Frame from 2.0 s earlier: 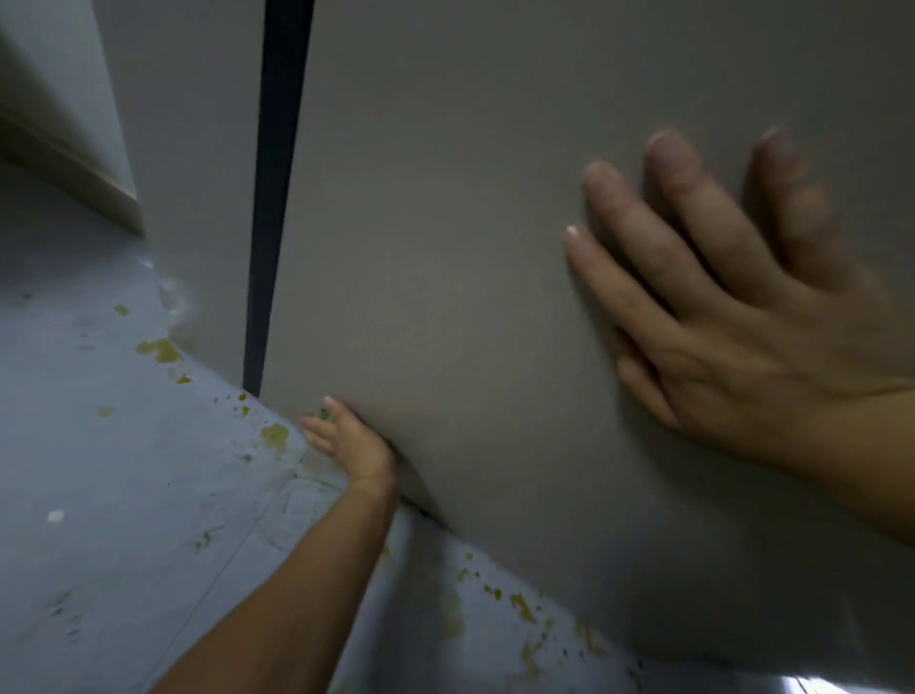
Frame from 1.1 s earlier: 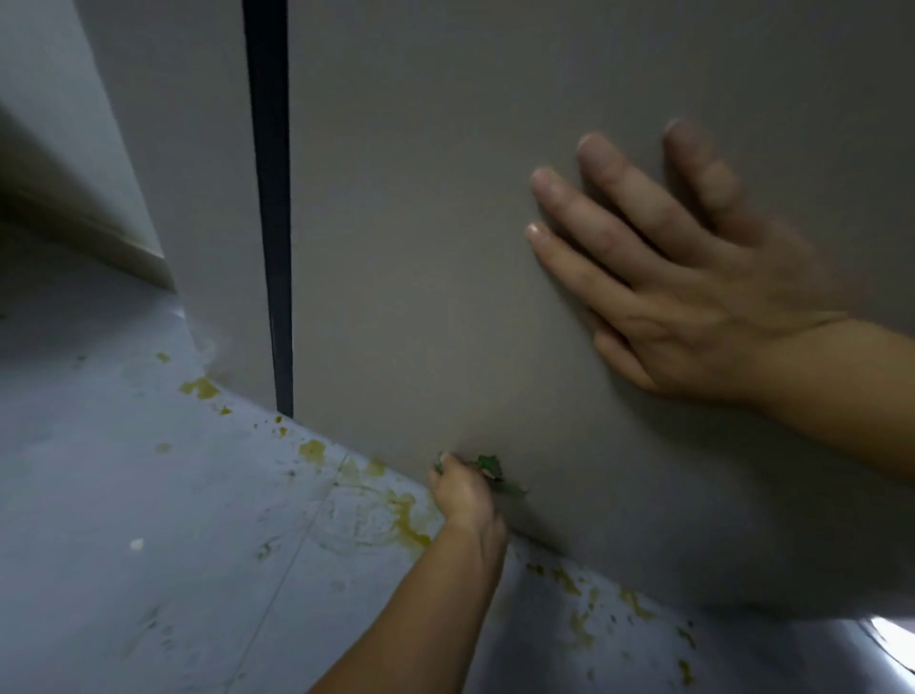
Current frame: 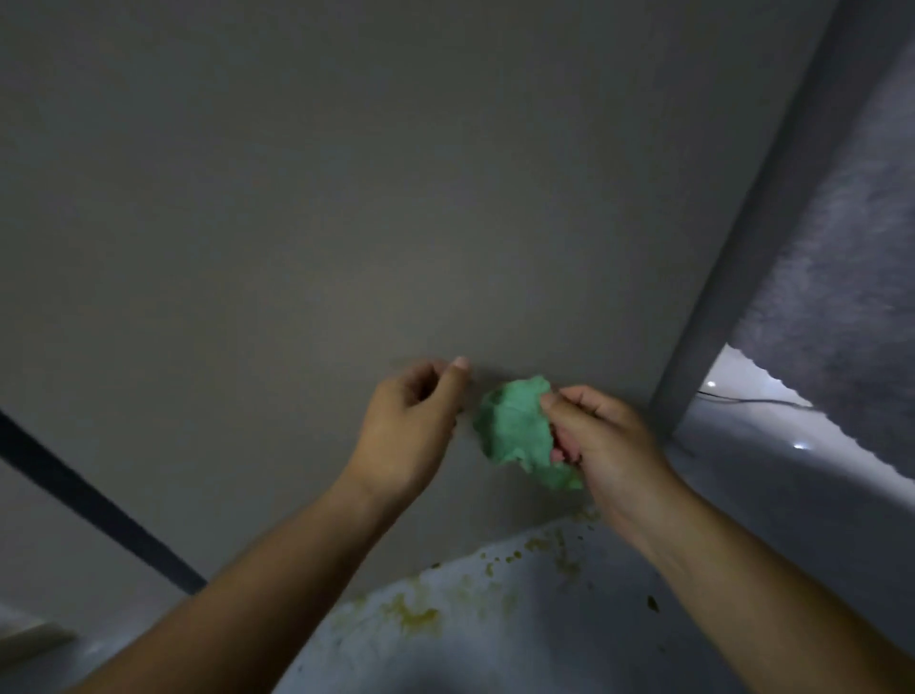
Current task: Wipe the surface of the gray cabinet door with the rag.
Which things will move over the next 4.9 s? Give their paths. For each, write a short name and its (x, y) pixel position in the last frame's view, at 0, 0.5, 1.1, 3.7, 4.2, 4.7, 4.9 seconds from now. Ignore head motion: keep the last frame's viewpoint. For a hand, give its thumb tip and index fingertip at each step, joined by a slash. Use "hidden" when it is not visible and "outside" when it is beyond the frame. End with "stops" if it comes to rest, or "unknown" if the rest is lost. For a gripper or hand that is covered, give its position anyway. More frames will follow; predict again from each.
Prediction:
green and pink rag: (519, 428) (461, 377) (483, 369) hidden hidden (554, 486) (546, 448)
left hand: (466, 357)/(467, 398) (380, 323)/(395, 300) (360, 332)/(396, 270) unknown
right hand: (539, 396)/(537, 412) (438, 380)/(449, 371) (407, 395)/(463, 353) unknown

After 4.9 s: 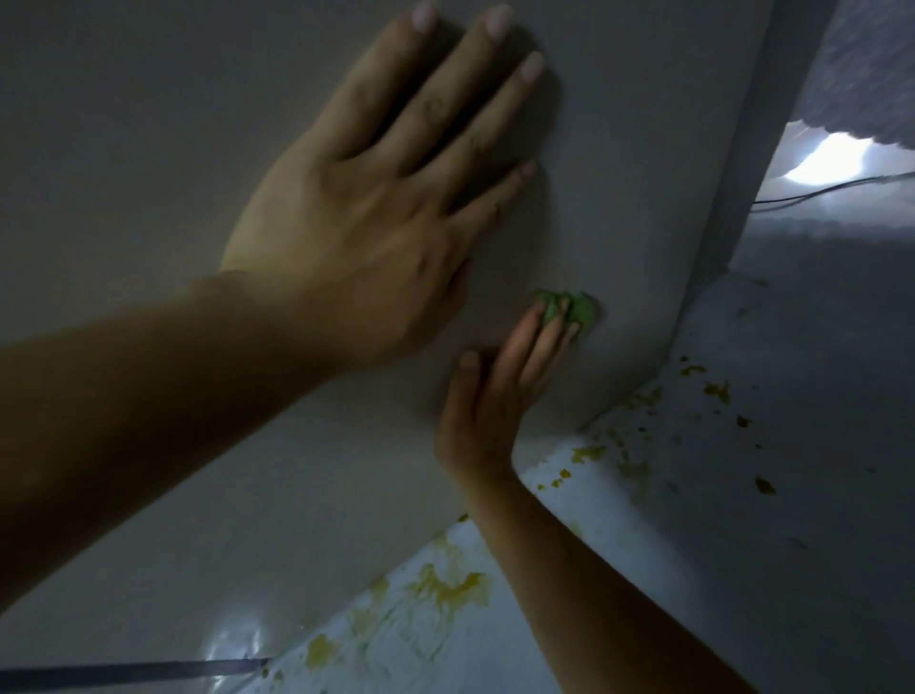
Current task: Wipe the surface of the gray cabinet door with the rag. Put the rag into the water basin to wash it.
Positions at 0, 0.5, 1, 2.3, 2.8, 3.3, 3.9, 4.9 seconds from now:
green and pink rag: (569, 313) (541, 377) (601, 387) (465, 471) (442, 517) (483, 476) (556, 431) hidden
left hand: (473, 231)/(523, 131) (385, 347)/(434, 259) (385, 357)/(429, 263) (280, 415)/(315, 323) (285, 420)/(315, 325) (285, 423)/(318, 330) (291, 424)/(324, 329) unknown
right hand: (477, 345)/(536, 310) (458, 405)/(516, 372) (565, 383)/(592, 380) (396, 491)/(465, 459) (358, 526)/(433, 495) (418, 471)/(481, 454) (530, 420)/(550, 424) unknown

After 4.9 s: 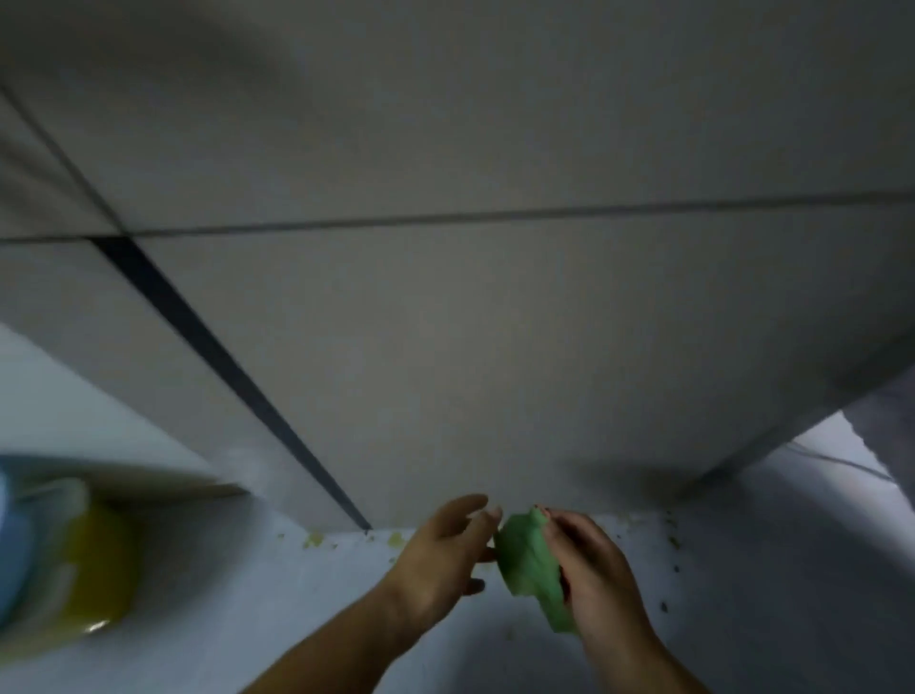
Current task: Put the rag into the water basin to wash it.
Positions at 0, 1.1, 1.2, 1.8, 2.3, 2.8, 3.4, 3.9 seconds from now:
green and pink rag: (532, 564) outside outside outside outside outside outside outside
left hand: (497, 505)/(496, 502) outside outside outside outside outside outside outside
right hand: (537, 524)/(529, 525) outside outside outside outside outside outside outside

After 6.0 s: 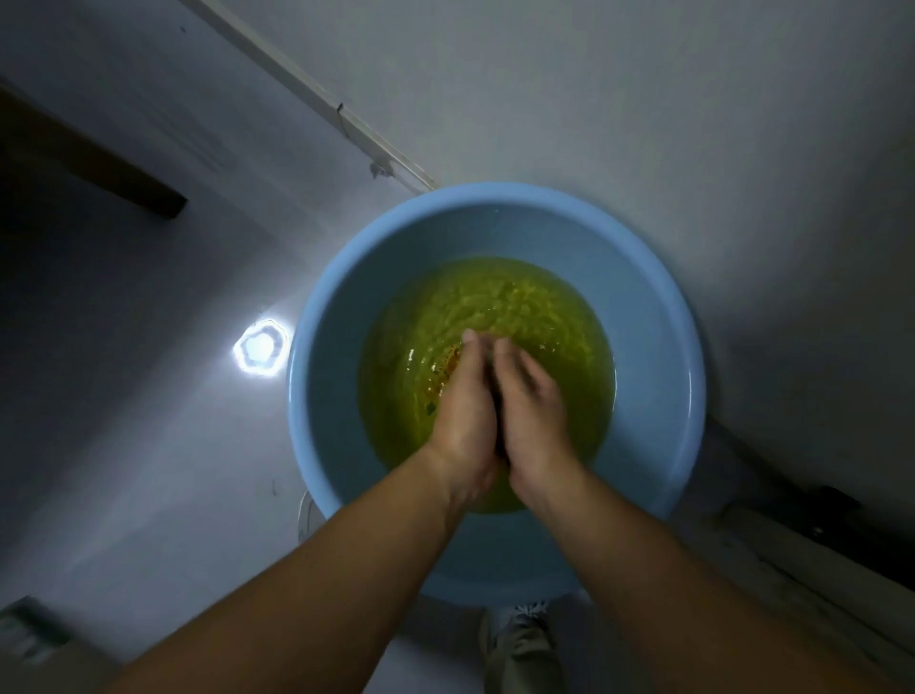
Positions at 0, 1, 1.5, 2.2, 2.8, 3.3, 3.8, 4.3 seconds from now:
green and pink rag: (495, 401) (526, 386) (529, 378) (445, 260) (447, 350) (389, 283) (337, 276) (346, 257)
left hand: (478, 335)/(524, 340) (522, 348)/(551, 364) (522, 315)/(471, 309) (502, 192)/(459, 224) (497, 286)/(465, 293) (361, 239)/(360, 204) (303, 280)/(339, 232) (311, 186)/(309, 193)
right hand: (495, 347)/(480, 335) (539, 324)/(496, 345) (572, 290)/(575, 301) (491, 240)/(452, 281) (509, 335)/(473, 329) (482, 297)/(497, 272) (353, 313)/(374, 289) (392, 271)/(387, 271)

